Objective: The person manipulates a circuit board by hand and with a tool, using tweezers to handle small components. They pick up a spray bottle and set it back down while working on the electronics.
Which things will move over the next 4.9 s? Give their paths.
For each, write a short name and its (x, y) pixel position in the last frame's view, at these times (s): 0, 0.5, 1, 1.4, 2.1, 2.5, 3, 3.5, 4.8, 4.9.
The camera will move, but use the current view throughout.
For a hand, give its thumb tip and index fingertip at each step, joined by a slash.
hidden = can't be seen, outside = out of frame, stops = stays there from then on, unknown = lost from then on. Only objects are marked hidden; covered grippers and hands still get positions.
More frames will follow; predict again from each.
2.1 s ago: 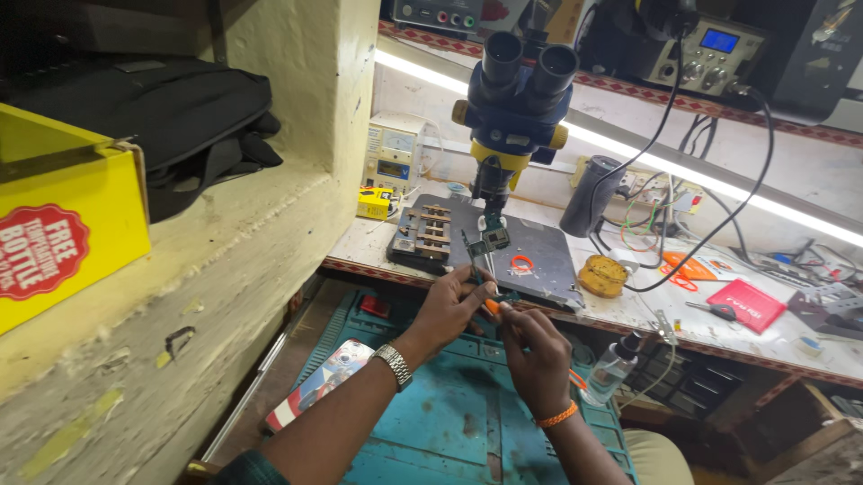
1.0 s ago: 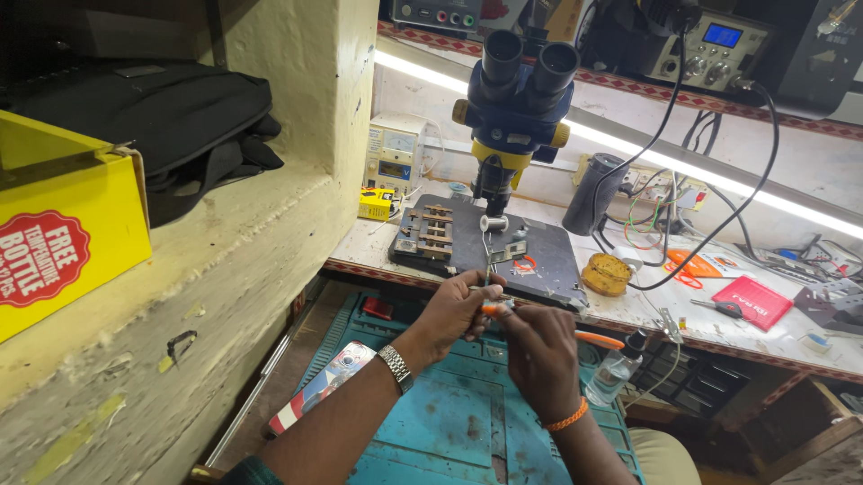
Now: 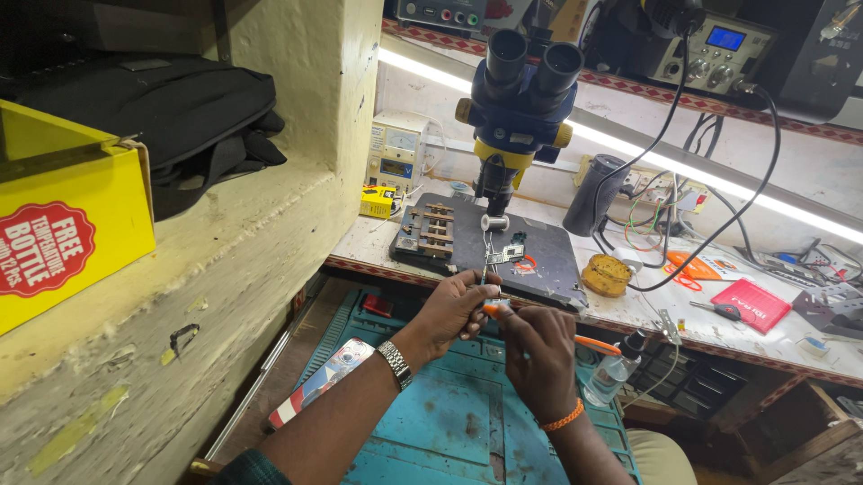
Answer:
orange toothbrush: (553, 330) (575, 327) (558, 330) (555, 333) (561, 333) (567, 335) (560, 334) (559, 333) (561, 330) (579, 329)
right hand: (507, 324)/(502, 307) (528, 311)/(529, 301) (516, 319)/(514, 302) (514, 320)/(512, 303) (518, 319)/(518, 304) (519, 319)/(518, 306) (518, 320)/(518, 304) (519, 317)/(519, 299) (521, 316)/(520, 300) (537, 309)/(539, 295)

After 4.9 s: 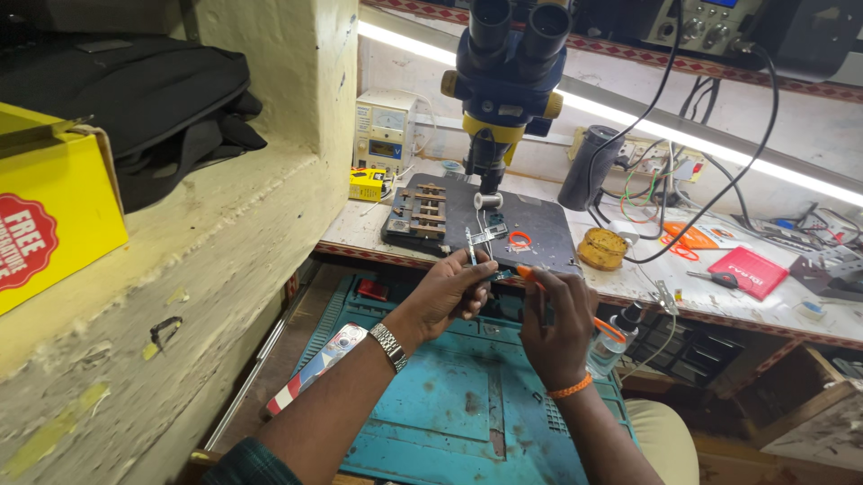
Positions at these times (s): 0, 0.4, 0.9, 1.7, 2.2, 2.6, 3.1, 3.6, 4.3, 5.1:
orange toothbrush: (572, 304) (555, 307) (555, 307) (563, 305) (558, 306) (562, 307) (567, 311) (555, 321) (588, 290) (566, 279)
right hand: (530, 285)/(530, 271) (517, 292)/(517, 276) (512, 293)/(513, 277) (520, 293)/(520, 275) (517, 294)/(518, 277) (522, 291)/(524, 274) (532, 284)/(538, 271) (563, 273)/(584, 249) (586, 274)/(604, 262) (589, 279)/(616, 277)

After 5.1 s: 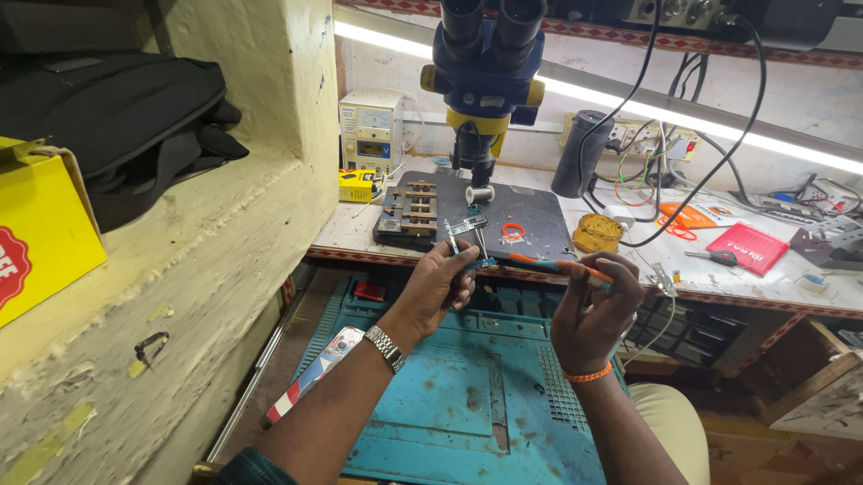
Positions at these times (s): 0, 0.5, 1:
orange toothbrush: (553, 267) (548, 248) (552, 248)
right hand: (575, 265)/(601, 261) (557, 259)/(566, 256) (553, 259)/(562, 242)

